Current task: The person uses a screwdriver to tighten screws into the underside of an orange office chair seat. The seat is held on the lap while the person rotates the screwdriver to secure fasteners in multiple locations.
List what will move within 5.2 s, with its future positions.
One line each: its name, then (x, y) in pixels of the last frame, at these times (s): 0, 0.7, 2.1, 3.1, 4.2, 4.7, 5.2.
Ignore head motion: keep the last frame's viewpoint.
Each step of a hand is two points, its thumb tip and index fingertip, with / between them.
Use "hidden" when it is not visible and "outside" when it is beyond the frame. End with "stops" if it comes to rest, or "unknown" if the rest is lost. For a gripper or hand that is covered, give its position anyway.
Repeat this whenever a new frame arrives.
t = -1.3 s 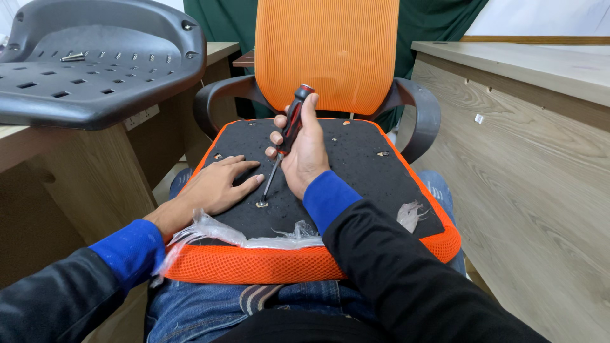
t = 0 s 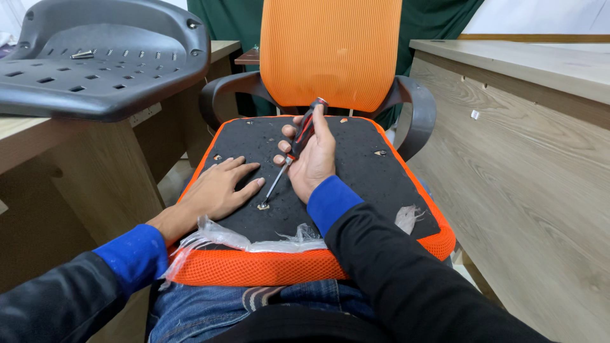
red and black screwdriver: (296, 147) (290, 142) (287, 141) (280, 142) (286, 144) (282, 142) (293, 145)
right hand: (326, 106)/(300, 121) (322, 99)/(296, 113) (308, 100)/(289, 92) (305, 100)/(269, 113) (313, 98)/(277, 115) (310, 102)/(279, 115) (326, 102)/(289, 115)

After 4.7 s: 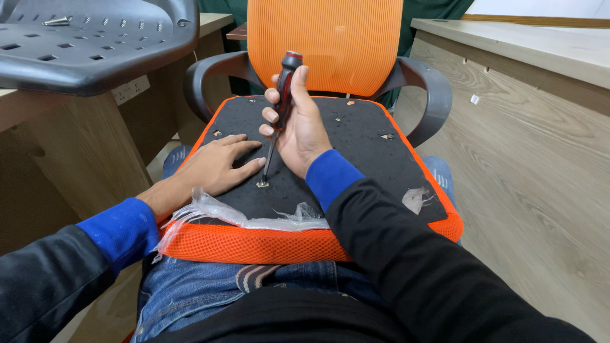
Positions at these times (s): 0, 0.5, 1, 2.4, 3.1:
red and black screwdriver: (280, 114) (291, 118) (286, 117) (303, 111) (394, 125)
left hand: (261, 165)/(257, 144) (261, 166)/(257, 145) (261, 166)/(257, 146) (263, 164)/(257, 144) (247, 146)/(221, 132)
right hand: (311, 71)/(278, 85) (328, 71)/(288, 85) (308, 71)/(290, 83) (330, 59)/(304, 79) (387, 136)/(405, 129)

